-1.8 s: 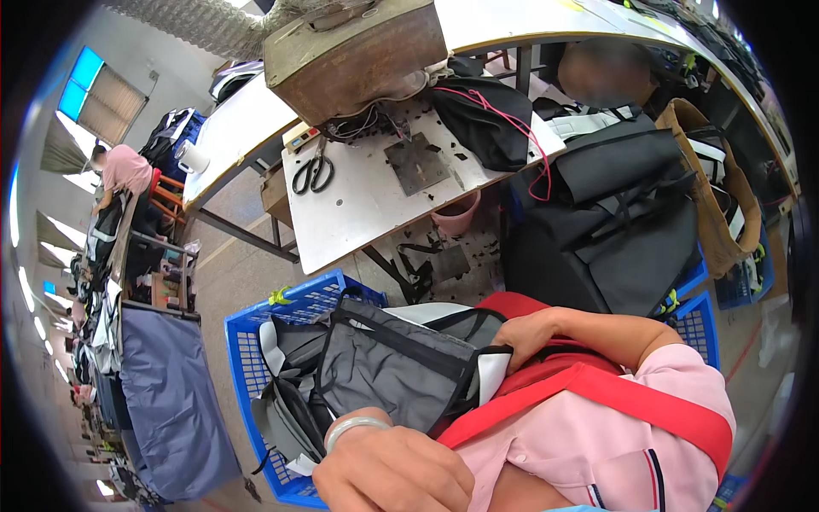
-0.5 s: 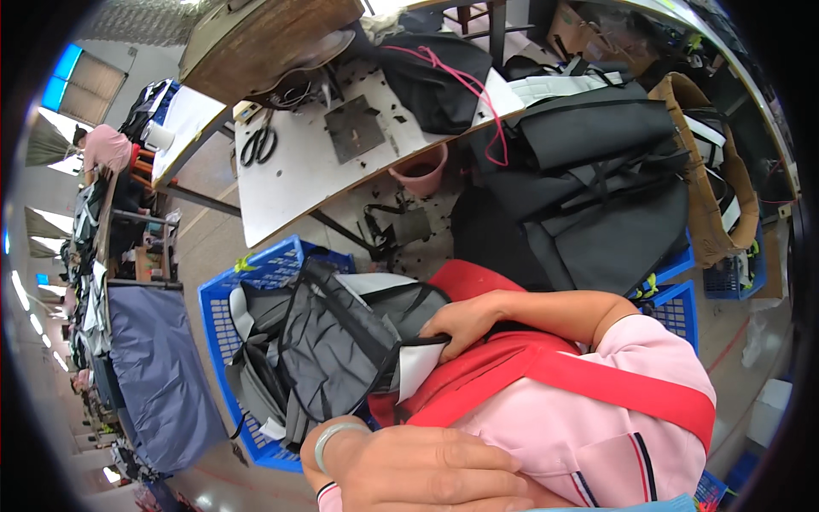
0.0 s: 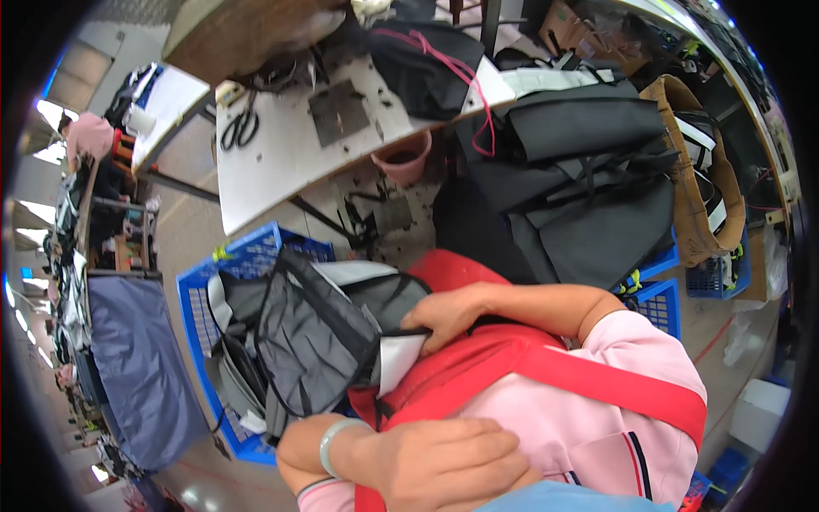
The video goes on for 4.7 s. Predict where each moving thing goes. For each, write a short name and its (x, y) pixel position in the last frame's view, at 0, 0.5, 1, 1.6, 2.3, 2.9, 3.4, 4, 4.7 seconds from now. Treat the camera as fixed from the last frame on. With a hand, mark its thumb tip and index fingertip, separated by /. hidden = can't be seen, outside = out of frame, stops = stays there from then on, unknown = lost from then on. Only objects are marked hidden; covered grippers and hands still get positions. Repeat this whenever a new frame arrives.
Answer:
gray mesh fabric bag panel: (317, 335) (337, 330) (350, 327) (344, 246) (336, 219) (395, 234) (527, 215) (513, 240) (487, 191)
gray mesh fabric bag panel: hidden hidden hidden hidden hidden (310, 298) (377, 289) (346, 287) (323, 271)
left hand: (510, 498)/(531, 466) (272, 256)/(270, 258) (331, 208)/(329, 201) (319, 121)/(321, 120) (310, 92)/(311, 89) (544, 262)/(546, 257) (377, 279)/(377, 265) (455, 284)/(451, 282) (334, 170)/(336, 157)
right hand: (428, 355)/(412, 339) (430, 354)/(416, 340) (385, 197)/(365, 171) (339, 107)/(341, 117) (332, 75)/(332, 91) (409, 208)/(363, 172) (611, 199)/(606, 170) (461, 257)/(452, 241) (373, 144)/(377, 134)

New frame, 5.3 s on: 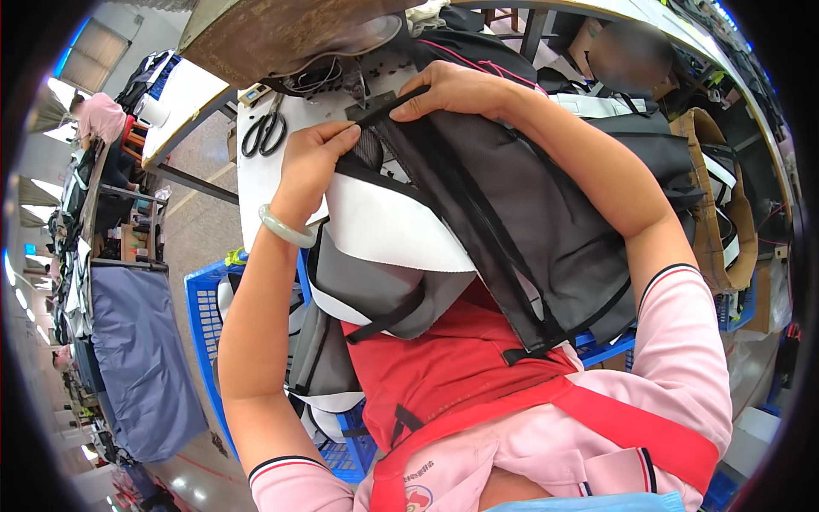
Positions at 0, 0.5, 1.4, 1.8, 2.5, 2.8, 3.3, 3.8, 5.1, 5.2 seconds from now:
gray mesh fabric bag panel: (525, 211) (520, 202) (731, 367) (619, 411) hidden hidden hidden hidden hidden hidden
gray mesh fabric bag panel: (384, 256) (391, 241) (427, 274) (446, 269) (497, 261) (605, 241) (543, 268) (458, 188) (613, 413) hidden
gray mesh fabric bag panel: hidden hidden hidden hidden (340, 354) (357, 305) (396, 342) (339, 271) (448, 292) (467, 275)
left hand: (358, 130)/(363, 130) (349, 111)/(353, 108) (415, 242)/(416, 233) (427, 223)/(423, 208) (362, 298)/(370, 282) (449, 317)/(446, 311) (444, 253)/(445, 239) (357, 138)/(361, 136) (402, 237)/(412, 208) (580, 342)/(587, 330)
right hand: (396, 118)/(399, 116) (387, 97)/(390, 93) (768, 299)/(767, 299) (574, 309)/(587, 259) (642, 172)/(631, 164) (668, 122)/(663, 123) (479, 275)/(459, 227) (400, 127)/(396, 115) (615, 413)/(615, 411) (590, 303)/(581, 299)

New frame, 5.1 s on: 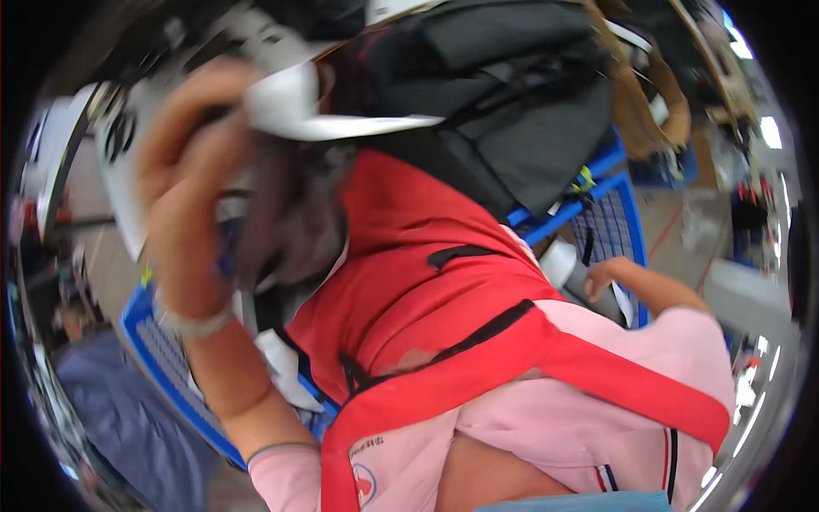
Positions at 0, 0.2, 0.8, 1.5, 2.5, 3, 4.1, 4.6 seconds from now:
gray mesh fabric bag panel: (294, 198) (328, 174) (396, 183) (470, 174) (379, 96) (373, 88) hidden hidden
gray mesh fabric bag panel: hidden hidden (263, 350) (299, 395) (204, 223) (201, 214) (222, 306) (223, 342)
left hand: (205, 158)/(213, 120) (504, 202)/(508, 184) (282, 295)/(273, 310) (326, 247)/(325, 228) (169, 86)/(176, 90) (159, 77)/(168, 79) (165, 207)/(184, 180) (160, 264)/(164, 234)
right hand: (581, 278)/(580, 276) (507, 169)/(496, 168) (465, 57)/(479, 73) (373, 236)/(327, 197) (215, 53)/(216, 42) (204, 41)/(209, 38) (286, 145)/(283, 139) (115, 177)/(122, 169)

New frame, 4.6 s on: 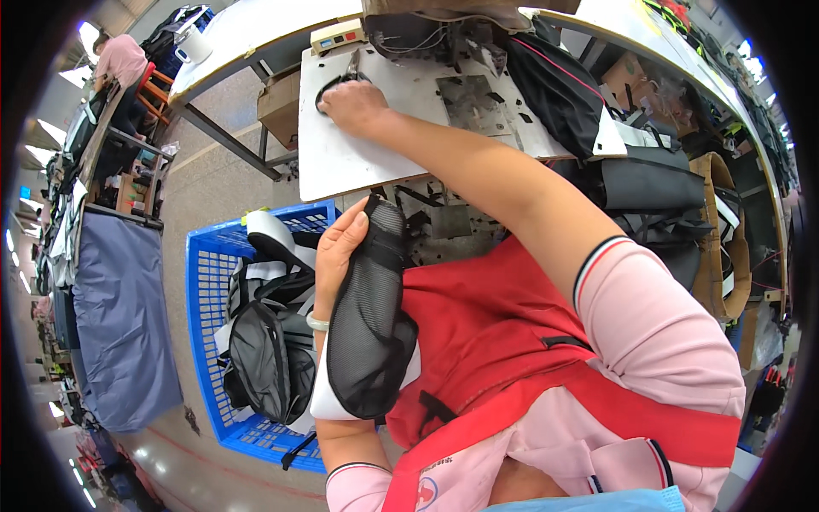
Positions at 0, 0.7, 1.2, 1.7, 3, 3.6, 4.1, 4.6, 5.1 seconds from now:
black-handled scissors: (343, 84) (470, 213) (503, 236) (552, 97) (568, 103) stops
gray mesh fabric bag panel: (369, 320) (379, 319) (410, 310) (410, 223) (443, 287) (467, 294) (613, 181) (637, 269) (602, 253)
gray mesh fabric bag panel: (275, 241) (275, 241) (275, 241) (275, 241) (275, 241) (324, 224) (428, 280) (646, 271) (540, 227)
left hand: (358, 216)/(374, 196) (375, 207)/(384, 189) (430, 202)/(436, 188) (437, 87)/(434, 80) (523, 192)/(522, 190) (354, 253)/(362, 235) (472, 263)/(459, 256) (591, 270)/(583, 256) (498, 144)/(499, 145)
right hand: (325, 110)/(331, 109) (469, 251)/(466, 227) (495, 256)/(493, 244) (553, 106)/(559, 93) (492, 331)/(475, 307) (535, 307)/(522, 297) (726, 209)/(731, 196) (624, 206)/(618, 160) (540, 152)/(526, 148)

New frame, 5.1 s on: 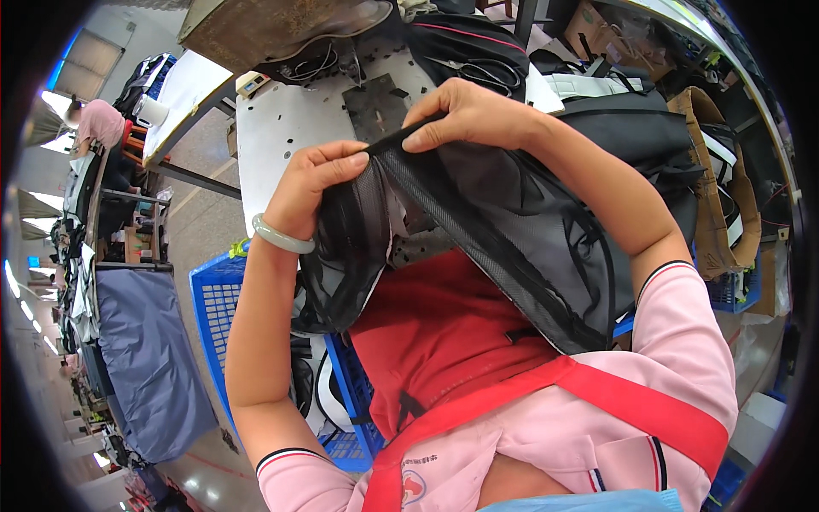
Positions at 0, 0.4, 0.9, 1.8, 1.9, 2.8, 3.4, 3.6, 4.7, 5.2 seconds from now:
black-handled scissors: (484, 72) hidden hidden hidden hidden (478, 79) (483, 138) (419, 247) (406, 250) (474, 84)
gray mesh fabric bag panel: (518, 237) (515, 201) (506, 198) (512, 204) (529, 215) hidden hidden hidden hidden hidden
gray mesh fabric bag panel: (346, 250) (335, 183) (339, 175) (331, 193) (322, 207) (371, 311) (345, 266) (348, 266) (350, 274) (341, 259)
left hand: (364, 157)/(374, 155) (359, 109)/(367, 108) (350, 98)/(361, 98) (326, 93)/(337, 89) (318, 111)/(329, 108) (401, 267)/(401, 254) (339, 247)/(343, 238) (339, 235)/(343, 222) (341, 234)/(344, 217) (413, 272)/(417, 262)
right hand: (411, 150)/(408, 146) (402, 99)/(400, 96) (394, 87)/(389, 89) (420, 54)/(415, 60) (460, 78)/(448, 79) (497, 99)/(493, 90) (469, 165)/(463, 138) (428, 299)/(427, 246) (402, 284)/(413, 244) (480, 97)/(486, 74)

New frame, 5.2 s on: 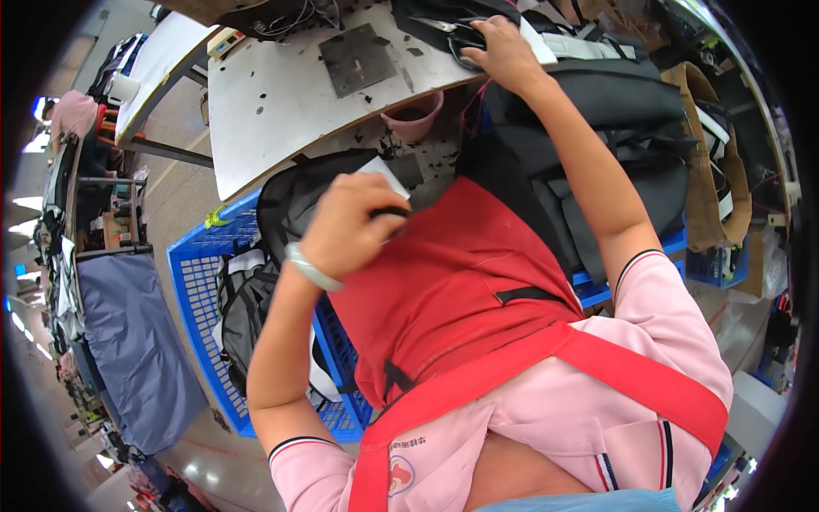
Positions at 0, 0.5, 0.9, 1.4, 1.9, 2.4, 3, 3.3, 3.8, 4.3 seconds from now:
black-handled scissors: (461, 33) (492, 24) (492, 24) (492, 24) (492, 24) (492, 24) (492, 24) (492, 24) (492, 24) hidden
gray mesh fabric bag panel: (314, 198) (326, 246) (362, 227) (467, 260) (494, 148) (475, 140) (460, 129) (451, 125) (624, 264) (608, 328)
gray mesh fabric bag panel: hidden hidden hidden (343, 282) (345, 204) (307, 185) (308, 167) (305, 161) (424, 212) (392, 226)
left hand: (397, 224)/(400, 213) (471, 267)/(475, 254) (292, 265)/(282, 248) (465, 309)/(478, 288) (427, 275)/(440, 259) (334, 74)/(335, 70) (329, 44)/(325, 42) (319, 39)/(311, 35) (425, 265)/(432, 252) (502, 277)/(505, 273)
right hand: (467, 46)/(475, 24) (429, 237)/(420, 218) (444, 218)/(433, 205) (525, 255)/(490, 177) (489, 253)/(450, 208) (399, 62)/(404, 55) (380, 37)/(382, 31) (378, 27)/(382, 17) (651, 266)/(653, 269) (561, 211)/(554, 192)

